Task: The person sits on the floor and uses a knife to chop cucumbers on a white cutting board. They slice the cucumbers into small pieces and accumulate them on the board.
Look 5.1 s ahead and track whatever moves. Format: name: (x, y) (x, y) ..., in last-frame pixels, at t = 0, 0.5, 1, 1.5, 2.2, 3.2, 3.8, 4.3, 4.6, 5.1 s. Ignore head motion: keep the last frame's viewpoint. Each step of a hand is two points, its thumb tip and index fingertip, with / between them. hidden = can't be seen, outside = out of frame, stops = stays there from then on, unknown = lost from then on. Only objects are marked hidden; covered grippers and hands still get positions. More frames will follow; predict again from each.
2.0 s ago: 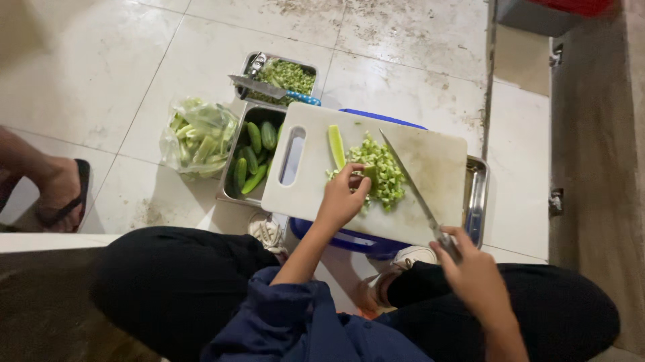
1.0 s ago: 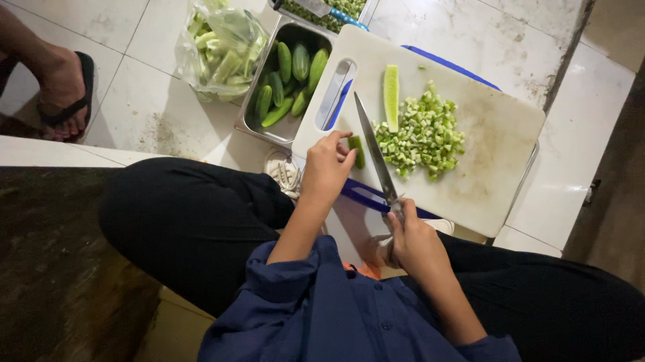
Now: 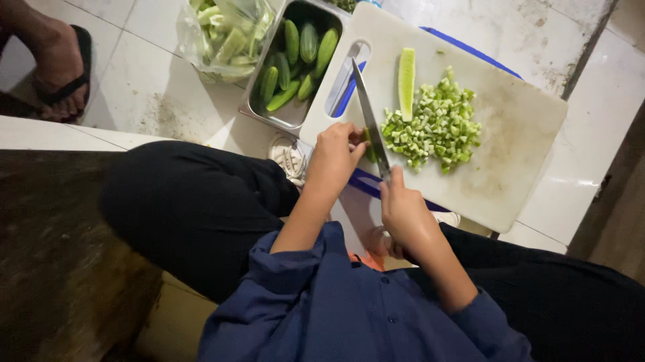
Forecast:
large kitchen knife: (376, 141) (382, 144) (376, 151) (369, 142) (383, 135) (424, 140) (445, 146) stops
short cucumber piece: (368, 148) (367, 147) (366, 149) (367, 144) (363, 142) (377, 103) (373, 134) (370, 130) (372, 126) (360, 144)
left hand: (362, 146)/(359, 137) (360, 144)/(360, 136) (361, 144)/(356, 139) (360, 144)/(357, 138) (356, 135)/(354, 114) (377, 100)/(378, 86) (358, 122)/(373, 125) (374, 140)/(377, 127) (368, 126)/(373, 122) (350, 142)/(355, 144)
right hand: (380, 188)/(394, 172) (386, 198)/(399, 187) (379, 204)/(392, 190) (373, 183)/(382, 170) (382, 183)/(395, 166) (427, 186)/(427, 174) (446, 189)/(447, 179) stops

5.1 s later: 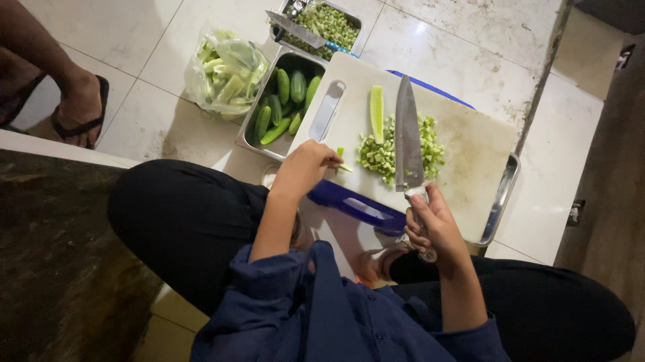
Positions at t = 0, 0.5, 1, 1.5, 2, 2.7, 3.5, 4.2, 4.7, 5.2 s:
large kitchen knife: (409, 161) (409, 164) (404, 168) (384, 174) (381, 176) (373, 181) (364, 165) (356, 156) (354, 166) (353, 158)
short cucumber piece: (341, 164) (335, 161) (345, 166) (350, 161) (352, 164) (354, 161) (351, 161) (348, 164) (343, 163) (341, 162)
left hand: (333, 162)/(337, 164) (325, 158)/(341, 157) (337, 166)/(346, 161) (341, 168)/(344, 158) (340, 168)/(344, 164) (347, 165)/(348, 163) (342, 169)/(342, 165) (344, 171)/(343, 162) (338, 169)/(339, 165) (335, 173)/(335, 164)
right hand: (414, 196)/(415, 190) (413, 198)/(413, 191) (407, 203)/(403, 200) (389, 211)/(389, 208) (384, 217)/(392, 200) (377, 228)/(385, 214) (367, 208)/(377, 196) (362, 195)/(368, 182) (363, 209)/(370, 194) (358, 202)/(368, 188)

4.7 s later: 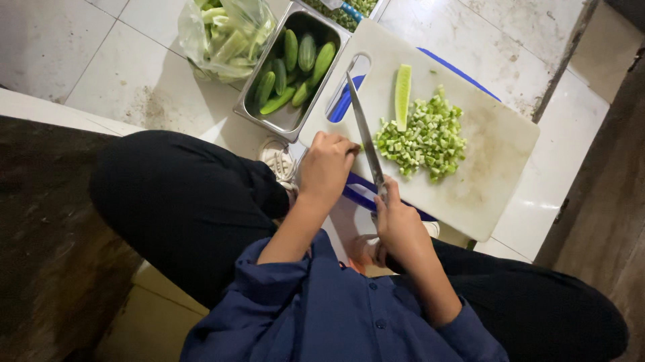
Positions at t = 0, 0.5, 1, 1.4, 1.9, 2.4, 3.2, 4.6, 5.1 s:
large kitchen knife: (371, 153) (372, 145) (359, 139) (363, 151) (354, 140) (356, 149) (348, 147) (459, 161) (460, 163)
short cucumber piece: (359, 149) (357, 147) (351, 149) (352, 150) (349, 151) (345, 150) (356, 148) hidden hidden
left hand: (353, 154)/(354, 150) (349, 158)/(350, 148) (347, 155)/(348, 149) (344, 161)/(346, 151) (345, 158)/(345, 150) (342, 157)/(339, 151) (340, 155)/(340, 151) (410, 103)/(396, 94) (413, 101)/(398, 90)
right hand: (376, 201)/(384, 184) (374, 194)/(384, 178) (363, 183)/(369, 168) (367, 199)/(376, 186) (360, 184)/(365, 167) (361, 199)/(368, 182) (360, 192)/(361, 169) (450, 209)/(456, 193) (449, 210)/(457, 196)

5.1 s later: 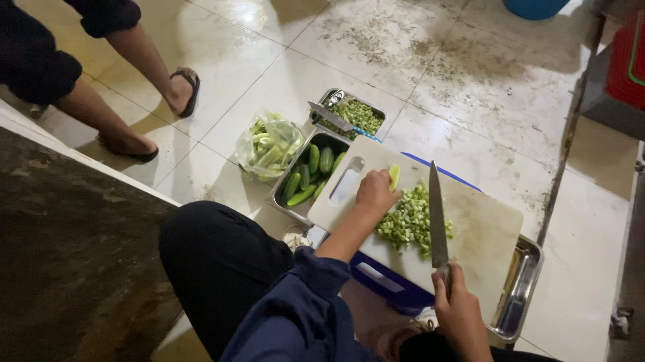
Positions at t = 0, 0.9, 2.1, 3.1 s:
large kitchen knife: (438, 237) (366, 247) (380, 247) (382, 246)
long cucumber strip: (393, 180) (329, 190) (359, 220) (359, 219)
left hand: (400, 191)/(387, 183) (330, 194)/(324, 193) (352, 228)/(348, 198) (349, 222)/(347, 196)
right hand: (434, 280)/(442, 269) (369, 284)/(375, 281) (388, 291)/(396, 281) (391, 294)/(401, 276)

